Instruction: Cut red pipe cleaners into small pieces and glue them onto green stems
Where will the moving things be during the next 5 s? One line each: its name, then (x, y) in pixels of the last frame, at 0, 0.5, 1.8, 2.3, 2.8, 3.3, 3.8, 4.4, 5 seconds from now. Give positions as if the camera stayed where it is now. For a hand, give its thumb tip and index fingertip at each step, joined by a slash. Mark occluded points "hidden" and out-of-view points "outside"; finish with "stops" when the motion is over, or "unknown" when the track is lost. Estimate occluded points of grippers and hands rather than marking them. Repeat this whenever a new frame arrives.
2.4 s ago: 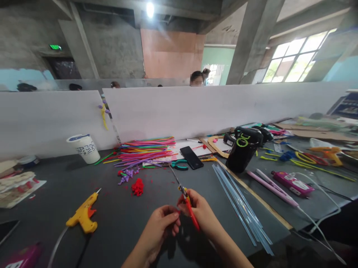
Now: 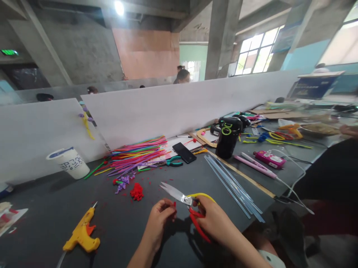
scissors with red and yellow handles: (189, 202) (207, 196) (186, 215) (179, 217) (178, 216) (177, 216) (177, 216) (183, 198) (175, 187)
small red pipe cleaner piece: (175, 205) (180, 201) (160, 194) (154, 193) (153, 192) (153, 191) (153, 191) (164, 196) (172, 206)
left hand: (176, 207)/(173, 207) (182, 202)/(179, 204) (160, 197)/(160, 197) (156, 196)/(157, 196) (155, 195)/(156, 194) (155, 195)/(156, 193) (155, 195)/(155, 192) (166, 198)/(166, 205) (172, 205)/(173, 207)
right hand: (199, 215)/(194, 208) (212, 208)/(215, 208) (185, 234)/(191, 220) (177, 233)/(185, 227) (176, 231)/(185, 226) (176, 231)/(185, 228) (176, 230)/(185, 229) (177, 210)/(182, 214) (170, 201)/(173, 202)

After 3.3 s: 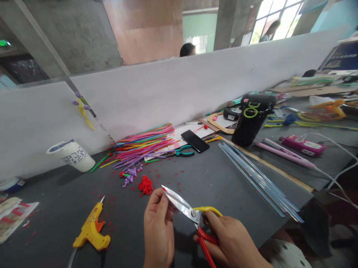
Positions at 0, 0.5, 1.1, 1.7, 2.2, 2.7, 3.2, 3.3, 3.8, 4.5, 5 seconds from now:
scissors with red and yellow handles: (195, 216) (195, 216) (201, 196) (191, 184) (187, 186) (197, 197) (198, 213) (197, 213) (197, 212) (197, 211) (192, 177)
small red pipe cleaner piece: (164, 190) (164, 190) (178, 195) (189, 207) (182, 199) (176, 192) (170, 190) (170, 191) (168, 189) (169, 189) (186, 201)
left hand: (167, 195)/(168, 192) (167, 194)/(167, 190) (181, 198)/(182, 207) (188, 205)/(190, 209) (190, 204)/(189, 205) (179, 196)/(176, 195) (172, 193)/(172, 195) (172, 193)/(171, 195) (170, 193)/(170, 194) (170, 192)/(171, 195) (188, 203)/(189, 211)
right hand: (195, 235)/(205, 230) (195, 235)/(205, 231) (196, 212)/(202, 216) (186, 201)/(190, 203) (192, 204)/(194, 204) (195, 217)/(203, 210) (195, 236)/(205, 224) (194, 235)/(205, 225) (193, 232)/(206, 225) (196, 230)/(208, 225) (188, 195)/(188, 199)

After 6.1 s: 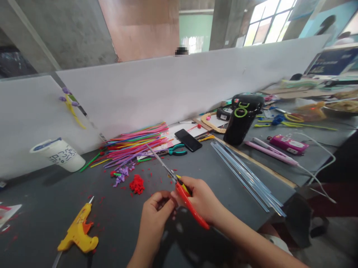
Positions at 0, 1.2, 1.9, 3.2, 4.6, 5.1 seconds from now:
scissors with red and yellow handles: (176, 181) (192, 211) (193, 211) (183, 184) (192, 209) (192, 209)
small red pipe cleaner piece: hidden (164, 191) (164, 191) (181, 206) (163, 191) (163, 190)
left hand: (176, 199)/(175, 201) (165, 195)/(165, 196) (166, 194)/(165, 196) (183, 207)/(181, 211) (169, 195)/(168, 196) (168, 194)/(168, 197)
right hand: (177, 197)/(184, 198) (190, 237)/(200, 223) (191, 230)/(201, 223) (180, 202)/(182, 203) (190, 236)/(201, 223) (191, 232)/(201, 221)

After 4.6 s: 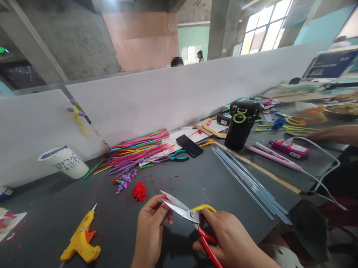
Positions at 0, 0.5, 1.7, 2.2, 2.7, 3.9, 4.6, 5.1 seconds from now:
scissors with red and yellow handles: (194, 217) (194, 217) (180, 189) (175, 183) (181, 181) (180, 179) (183, 175) (186, 173)
small red pipe cleaner piece: (165, 197) (165, 196) hidden (174, 207) (163, 193) (169, 194) (166, 195) (165, 194)
left hand: (170, 201)/(170, 202) (170, 201)/(169, 204) (181, 214)/(181, 218) (173, 206)/(174, 209) (164, 194)/(164, 197) (170, 196)/(170, 200) (168, 195)/(168, 198) (168, 194)/(167, 198)
right hand: (192, 245)/(204, 231) (193, 241)/(204, 229) (174, 205)/(178, 210) (166, 199)/(174, 202) (184, 187)/(188, 184) (184, 186)/(186, 180) (185, 185)/(187, 177) (187, 182)/(189, 180)

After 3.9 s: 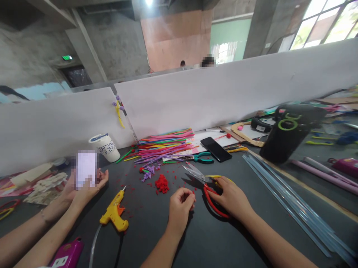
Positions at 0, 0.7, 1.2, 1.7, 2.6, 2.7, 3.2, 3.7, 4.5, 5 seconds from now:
scissors with red and yellow handles: (205, 180) (207, 177) (212, 176) (222, 171) (212, 179) (211, 177) (212, 179) (213, 181) (211, 184) (222, 207)
small red pipe cleaner piece: (194, 192) (191, 192) (190, 191) (191, 190) (193, 190) (196, 192) (204, 201) (205, 202) (203, 201) (188, 190)
left hand: (195, 194)/(194, 198) (193, 192)/(192, 196) (193, 191)/(191, 195) (193, 191)/(191, 195) (194, 191)/(193, 195) (196, 194)/(195, 198) (205, 201)/(200, 207) (207, 202)/(203, 206) (206, 204)/(203, 208) (189, 192)/(189, 195)
right hand: (209, 189)/(211, 183) (210, 187)/(212, 180) (213, 185)/(214, 184) (219, 178)/(217, 180) (201, 192)/(205, 189) (200, 189)/(205, 187) (204, 196)/(208, 190) (204, 196)/(208, 192) (204, 198)/(206, 193) (214, 217)/(225, 216)

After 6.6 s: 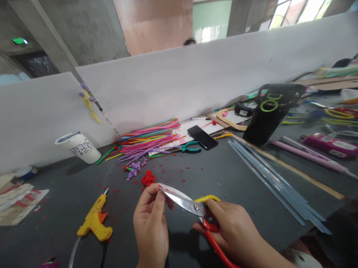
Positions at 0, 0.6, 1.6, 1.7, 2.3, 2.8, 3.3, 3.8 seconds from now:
scissors with red and yellow handles: (199, 209) (204, 205) (201, 159) (199, 159) (200, 156) (198, 159) (212, 161) (209, 159)
left hand: (161, 191)/(162, 189) (164, 191)/(165, 190) (133, 176)/(133, 179) (142, 176)/(144, 179) (161, 168)/(163, 170) (145, 166)/(148, 170) (154, 174)/(157, 173) (153, 175)/(153, 171)
right hand: (194, 225)/(209, 221) (195, 220)/(210, 219) (209, 163)/(209, 159) (207, 163)/(205, 159) (204, 161)/(204, 158) (203, 163)/(202, 160) (222, 165)/(220, 164) (200, 155)/(199, 153)

